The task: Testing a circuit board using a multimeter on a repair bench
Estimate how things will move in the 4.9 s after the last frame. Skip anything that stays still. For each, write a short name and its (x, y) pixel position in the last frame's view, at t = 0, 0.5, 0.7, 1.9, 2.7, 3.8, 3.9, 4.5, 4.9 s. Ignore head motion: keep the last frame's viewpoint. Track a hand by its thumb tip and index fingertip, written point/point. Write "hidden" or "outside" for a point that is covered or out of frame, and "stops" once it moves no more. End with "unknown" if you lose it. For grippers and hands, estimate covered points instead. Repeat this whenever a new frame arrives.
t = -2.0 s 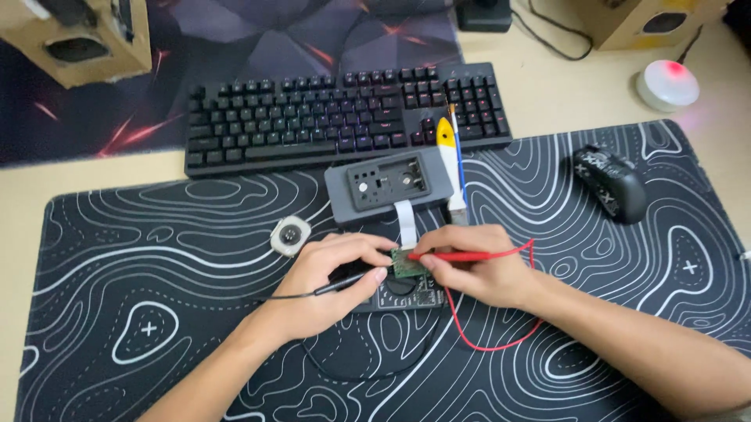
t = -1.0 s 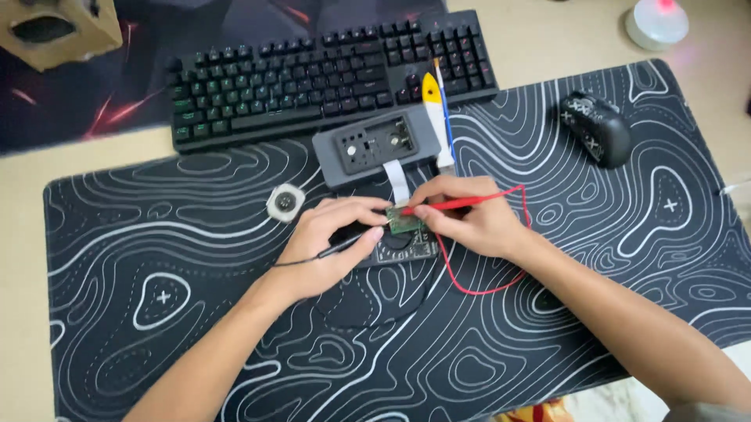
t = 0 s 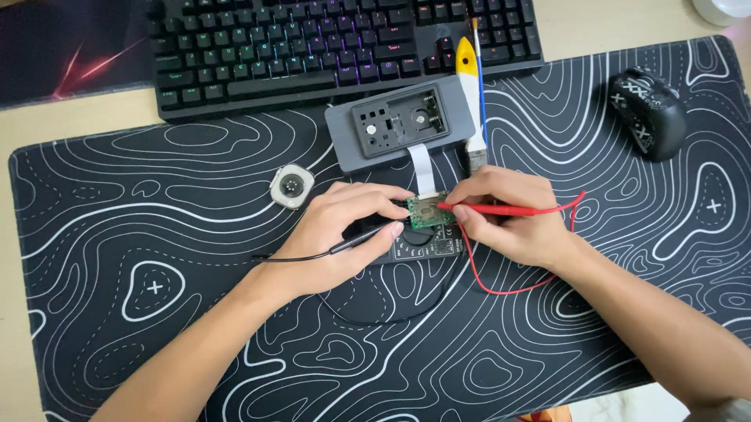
red multimeter probe: (493, 210) (502, 202) (502, 203) (499, 203) (661, 138) (667, 98) (667, 97) (666, 96) (640, 104)
black multimeter probe: (361, 239) (359, 237) (365, 233) (377, 238) stops
black patterned computer mouse: (648, 113) (648, 113) (648, 113) (648, 113) (648, 113) (657, 104) (657, 105) (655, 101) (628, 107)
left hand: (398, 228)/(404, 223) (399, 227)/(404, 224) (403, 230)/(411, 222) (418, 245)/(424, 216) (409, 229)/(420, 217) stops
right hand: (451, 203)/(446, 201) (459, 198)/(456, 195) (462, 198)/(457, 194) (459, 202)/(450, 197) (676, 172)/(644, 169) (645, 112)/(670, 109) (645, 113)/(667, 106) (640, 115)/(667, 107) (613, 121)/(634, 102)

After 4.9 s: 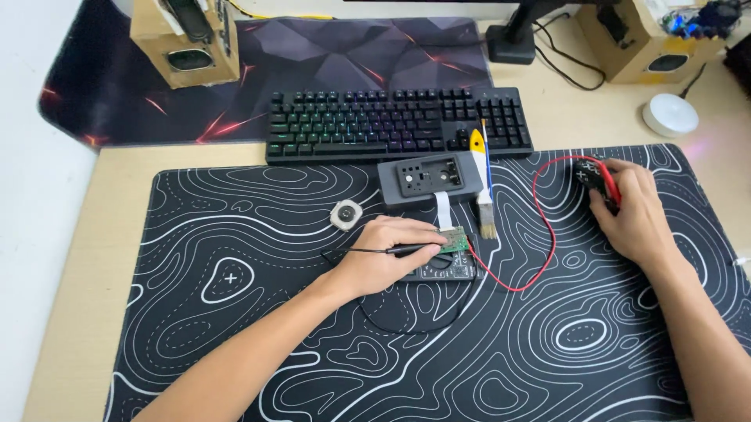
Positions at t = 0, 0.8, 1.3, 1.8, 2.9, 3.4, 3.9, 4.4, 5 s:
red multimeter probe: (610, 184) (621, 185) (624, 185) (523, 207) (506, 236) (508, 238) (542, 232) (614, 187) (613, 186)
black patterned computer mouse: (600, 184) (608, 188) (610, 190) (617, 195) (617, 195) (617, 195) (617, 195) (611, 192) (609, 190)
right hand: (592, 195)/(606, 182) (603, 200)/(624, 194) (594, 198)/(627, 196) (508, 221)/(503, 225) (489, 241)/(484, 233) (488, 243)/(481, 231) (528, 244)/(521, 240) (597, 188)/(608, 190) (598, 187)/(600, 186)

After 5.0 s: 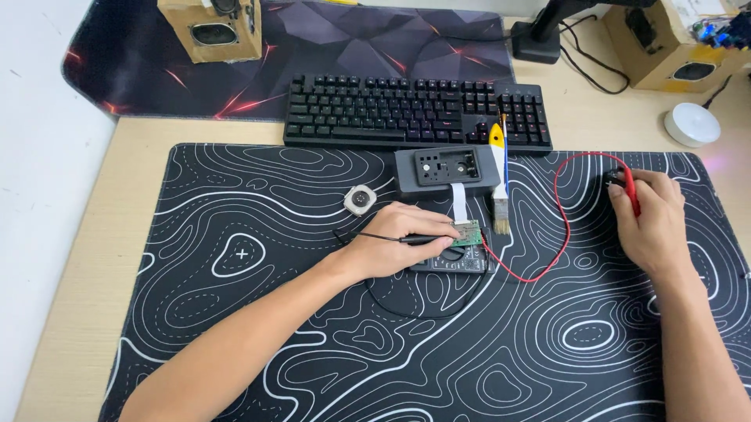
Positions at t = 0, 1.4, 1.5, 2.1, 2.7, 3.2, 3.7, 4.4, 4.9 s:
red multimeter probe: (631, 191) (626, 187) (630, 186) (571, 204) (521, 242) (523, 242) (520, 239) (538, 232) (662, 187)
right hand: (615, 191)/(617, 190) (612, 187)/(613, 183) (615, 184)/(618, 194) (566, 213)/(560, 230) (511, 248)/(494, 230) (512, 243)/(491, 229) (510, 243)/(490, 228) (537, 235)/(515, 232) (651, 194)/(635, 174)

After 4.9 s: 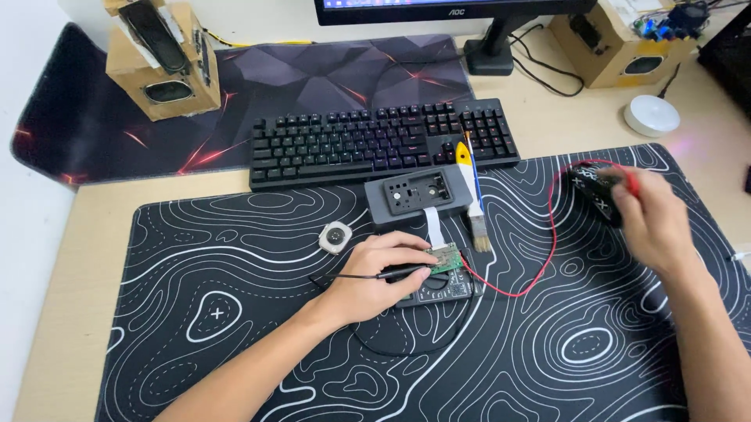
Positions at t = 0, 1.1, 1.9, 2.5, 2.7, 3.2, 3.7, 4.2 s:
red multimeter probe: (631, 183) (608, 175) (602, 180) (573, 207) (559, 200) (485, 249) (486, 265) (492, 270)
black patterned computer mouse: (601, 192) (595, 182) (591, 177) (600, 183) stops
right hand: (622, 192)/(603, 173) (600, 178)/(597, 173) (595, 189)/(597, 187) (558, 208)/(583, 223) (566, 206)/(566, 227) (470, 255)/(467, 250) (466, 267)/(461, 261) (466, 274)/(462, 260)

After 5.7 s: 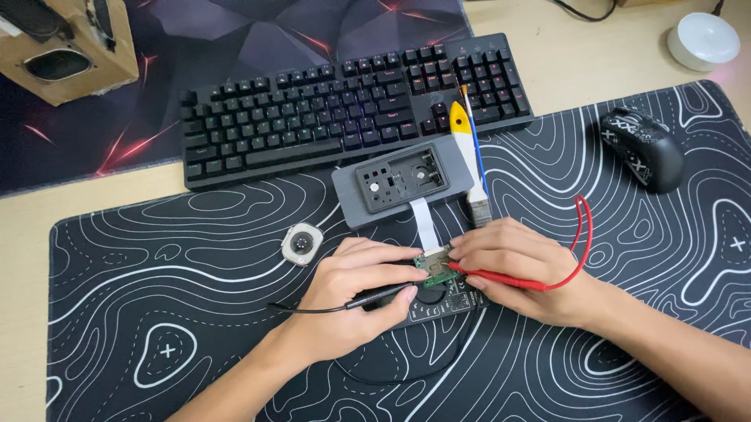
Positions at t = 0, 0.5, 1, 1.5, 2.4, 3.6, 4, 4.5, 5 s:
red multimeter probe: (501, 279) (495, 278) (491, 275) (492, 270) (495, 266) (518, 253) (512, 254) stops
left hand: (413, 290)/(426, 279) (412, 287)/(423, 270) (414, 288)/(426, 276) (413, 288)/(425, 277) (417, 293)/(424, 272) (407, 287)/(412, 271) (409, 285)/(414, 271) (406, 291)/(415, 280) (405, 294)/(414, 279)
right hand: (469, 284)/(458, 267) (464, 281)/(452, 265) (461, 278)/(449, 265) (465, 277)/(451, 260) (468, 275)/(455, 257) (488, 264)/(481, 251) (481, 267)/(473, 250) (479, 265)/(472, 251) (481, 260)/(474, 247)

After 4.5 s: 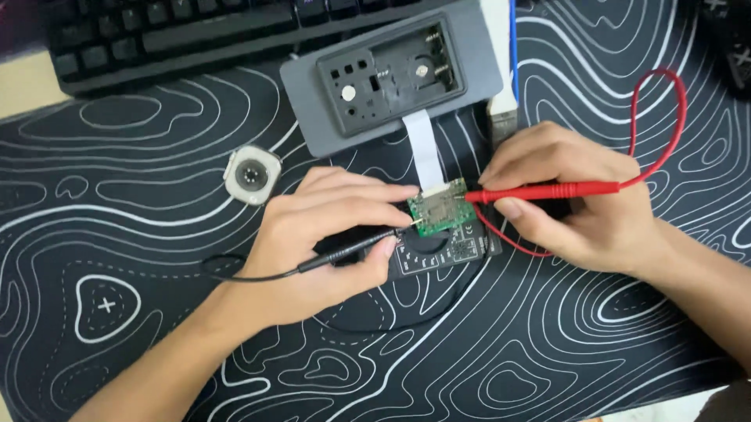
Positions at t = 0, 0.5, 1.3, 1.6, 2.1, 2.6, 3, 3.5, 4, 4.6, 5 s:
red multimeter probe: (543, 191) (542, 189) (544, 193) (530, 231) (496, 257) (491, 258) (491, 257) (540, 222) (547, 205) (552, 195) (552, 195)
right hand: (497, 204)/(489, 184) (500, 199)/(492, 179) (498, 201)/(491, 179) (481, 243)/(483, 215) (475, 254)/(473, 239) (474, 253)/(472, 245) (476, 255)/(478, 249) (500, 232)/(492, 211) (502, 219)/(495, 197) (503, 208)/(498, 191) (502, 209)/(496, 192)

